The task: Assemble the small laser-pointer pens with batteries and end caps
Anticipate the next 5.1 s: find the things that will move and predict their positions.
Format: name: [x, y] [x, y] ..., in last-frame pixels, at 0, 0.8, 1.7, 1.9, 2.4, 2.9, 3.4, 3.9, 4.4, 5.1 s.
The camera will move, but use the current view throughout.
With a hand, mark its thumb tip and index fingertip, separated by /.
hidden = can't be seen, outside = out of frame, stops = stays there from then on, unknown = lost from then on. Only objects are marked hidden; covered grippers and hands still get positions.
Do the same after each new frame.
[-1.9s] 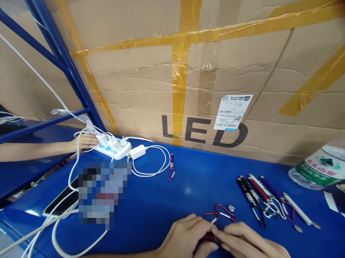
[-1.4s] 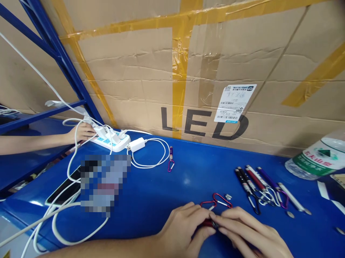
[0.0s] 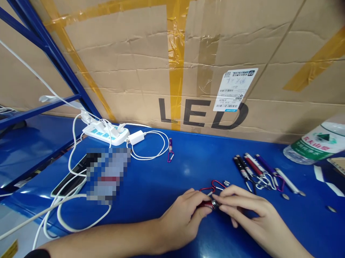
left hand: [207, 207]/[216, 210] [208, 206]/[209, 221] [208, 207]/[213, 216] [209, 207]/[213, 216] [209, 206]/[214, 209] [210, 208]/[215, 209] [210, 207]/[214, 212] stops
right hand: [219, 206]/[207, 198] [218, 203]/[210, 201] [217, 205]/[210, 197] [217, 205]/[211, 198] [220, 209]/[213, 203] [217, 207]/[213, 204] [216, 208]/[208, 202] [216, 208]/[208, 202] [216, 206]/[208, 200] [214, 207]/[207, 205]

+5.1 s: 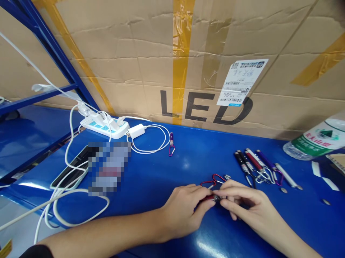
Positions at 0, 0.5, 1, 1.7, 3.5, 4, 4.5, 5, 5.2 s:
red laser-pointer pen body: [210, 197] [209, 197] [197, 184] [181, 165] hidden [180, 164] [191, 175] [196, 180] [199, 180]
small silver end cap: [217, 199] [217, 195] hidden hidden hidden hidden hidden [201, 196] [203, 196]
left hand: [213, 199]/[215, 204] [212, 200]/[216, 202] [203, 184]/[207, 192] [186, 162]/[190, 169] [181, 166]/[191, 174] [184, 159]/[188, 165] [197, 171]/[200, 180] [205, 177]/[205, 187] [205, 179]/[207, 188]
right hand: [217, 199]/[210, 197] [218, 197]/[212, 193] [202, 197]/[200, 192] [197, 176]/[193, 169] [169, 181]/[164, 184] [208, 189]/[206, 190] [203, 194]/[199, 188] [201, 199]/[200, 194] [202, 200]/[202, 194]

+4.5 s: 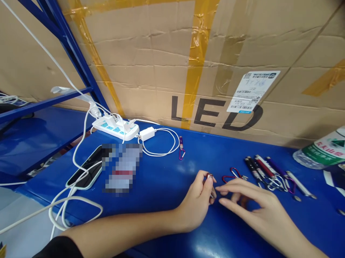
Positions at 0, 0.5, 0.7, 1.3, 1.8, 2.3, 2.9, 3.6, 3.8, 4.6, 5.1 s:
red laser-pointer pen body: [206, 178] [212, 183] [215, 184] [212, 185] [210, 183] [219, 190] [219, 191] [224, 202] [225, 203] [227, 202] [222, 196]
small silver end cap: hidden [218, 200] [220, 200] [218, 199] [226, 190] [229, 188] [228, 190] [235, 204] [234, 205] [233, 203] [229, 196]
left hand: [213, 174]/[215, 184] [221, 181]/[221, 191] [221, 183]/[223, 192] [218, 185]/[221, 191] [216, 183]/[221, 187] [224, 193]/[232, 190] [222, 191]/[232, 193] [226, 203]/[230, 209] [224, 202]/[226, 212] [230, 200]/[232, 202] [222, 195]/[231, 197]
right hand: [221, 198]/[215, 192] [219, 203]/[217, 198] [220, 204]/[218, 198] [218, 202]/[218, 199] [228, 189]/[227, 191] [234, 190]/[231, 192] [236, 195]/[231, 195] [238, 201]/[243, 219] [235, 202]/[242, 218] [227, 200]/[248, 213] [226, 196]/[244, 208]

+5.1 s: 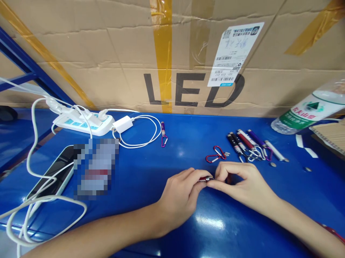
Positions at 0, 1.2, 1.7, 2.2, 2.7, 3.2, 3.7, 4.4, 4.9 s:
red laser-pointer pen body: [203, 179] [204, 181] [206, 186] [205, 184] [205, 182] [206, 184] [203, 181] [205, 182] [209, 188]
small silver end cap: [209, 178] [212, 182] [212, 186] [211, 184] [211, 182] [211, 183] [210, 181] [213, 181] [217, 188]
left hand: [202, 179]/[212, 178] [205, 182]/[212, 187] [207, 185]/[210, 195] [205, 182]/[210, 185] [208, 182]/[211, 182] [206, 182]/[214, 181] [205, 183]/[214, 182] [208, 184]/[215, 187] [212, 189]/[217, 195]
right hand: [206, 180]/[224, 188] [216, 180]/[215, 190] [215, 185]/[217, 197] [206, 187]/[216, 195] [205, 188]/[221, 192] [206, 183]/[223, 188] [216, 183]/[213, 187] [224, 184]/[220, 190] [223, 189]/[220, 195]

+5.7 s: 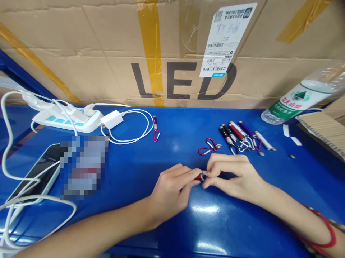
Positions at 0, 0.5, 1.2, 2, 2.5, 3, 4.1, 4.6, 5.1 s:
red laser-pointer pen body: [198, 177] [196, 173] [198, 176] [195, 172] [189, 167] [190, 168] [196, 172] stops
small silver end cap: [203, 176] [201, 171] [203, 173] [198, 168] [196, 166] [196, 167] [204, 173] [203, 176] [201, 172]
left hand: [197, 177]/[207, 175] [196, 172]/[204, 173] [200, 175]/[208, 167] [194, 173]/[202, 171] [191, 168]/[200, 167] [191, 169]/[201, 168] [195, 172]/[200, 180] [197, 174]/[202, 180] [197, 173]/[201, 173]
right hand: [201, 179]/[205, 186] [201, 176]/[205, 181] [199, 173]/[214, 180] [199, 170]/[209, 179] [199, 169]/[202, 168] [198, 171]/[197, 167] [207, 173]/[205, 180] [200, 179]/[209, 185] [198, 171]/[213, 180]

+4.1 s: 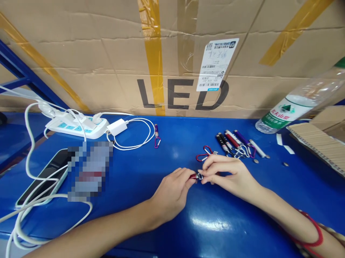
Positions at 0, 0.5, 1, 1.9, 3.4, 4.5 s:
red laser-pointer pen body: [194, 176] [195, 180] [194, 178] [188, 173] [197, 175] [221, 142]
left hand: [192, 177]/[197, 185] [194, 178]/[199, 184] [194, 177]/[198, 178] [191, 173]/[194, 170] [193, 178]/[194, 170] [194, 187]/[201, 183]
right hand: [202, 176]/[201, 183] [196, 182]/[205, 189] [195, 175]/[209, 185] [197, 173]/[186, 162] [201, 176]/[191, 167] [222, 147]/[226, 149]

